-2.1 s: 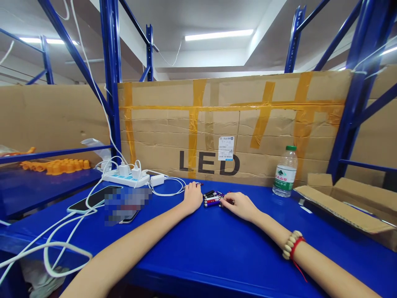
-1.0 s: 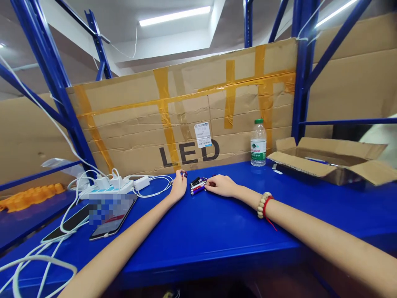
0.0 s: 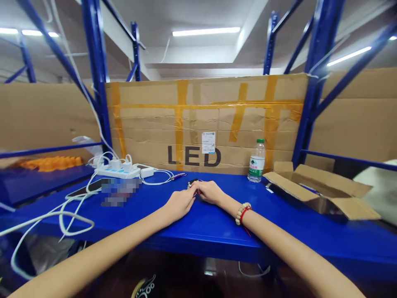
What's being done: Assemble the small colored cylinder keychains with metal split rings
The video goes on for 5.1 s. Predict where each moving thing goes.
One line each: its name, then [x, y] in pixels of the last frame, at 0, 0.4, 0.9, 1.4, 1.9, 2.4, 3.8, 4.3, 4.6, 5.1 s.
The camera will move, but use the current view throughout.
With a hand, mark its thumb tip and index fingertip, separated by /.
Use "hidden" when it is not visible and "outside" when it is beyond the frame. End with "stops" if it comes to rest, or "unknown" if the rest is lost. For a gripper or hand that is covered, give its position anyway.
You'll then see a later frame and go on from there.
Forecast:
red cylinder keychain: hidden [188, 200] [188, 202] [181, 201] [180, 200] [180, 203] [179, 203] [178, 202] [170, 193] [175, 201]
left hand: [195, 197]/[199, 190] [191, 200]/[190, 193] [187, 200]/[188, 198] [180, 192]/[183, 202] [176, 196]/[180, 197] [178, 194]/[180, 205] [178, 194]/[180, 207] [176, 193]/[180, 206] [167, 188]/[174, 199] [173, 191]/[178, 200]
right hand: [199, 191]/[194, 191] [196, 201]/[194, 197] [211, 196]/[208, 195] [210, 199]/[207, 198] [209, 200]/[207, 200] [209, 199]/[206, 199] [211, 201]/[209, 199] [206, 201]/[210, 195] [206, 200]/[212, 195] [210, 202]/[208, 204]

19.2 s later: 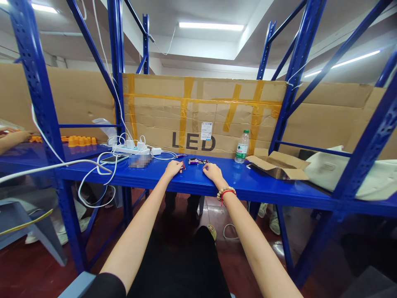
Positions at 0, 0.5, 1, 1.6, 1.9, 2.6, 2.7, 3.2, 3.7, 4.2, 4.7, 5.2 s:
right hand: [205, 169]/[203, 170] [205, 169]/[203, 170] [205, 169]/[203, 170] [205, 169]/[203, 169] [205, 169]/[203, 170] [205, 169]/[203, 170] [205, 169]/[203, 170] [205, 169]/[203, 170] [202, 169]/[201, 169] [187, 166]/[186, 168] [187, 166]/[186, 169] [186, 170]/[186, 173]

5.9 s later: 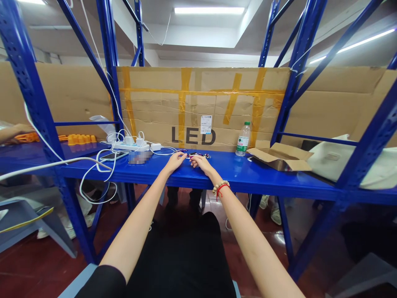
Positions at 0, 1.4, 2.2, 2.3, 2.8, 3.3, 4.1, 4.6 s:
right hand: [192, 158]/[189, 161] [187, 162]/[187, 165] [193, 155]/[191, 154] [194, 154]/[191, 154] [194, 154]/[191, 153] [194, 154]/[191, 154] [198, 154]/[197, 153] [208, 157]/[206, 158]

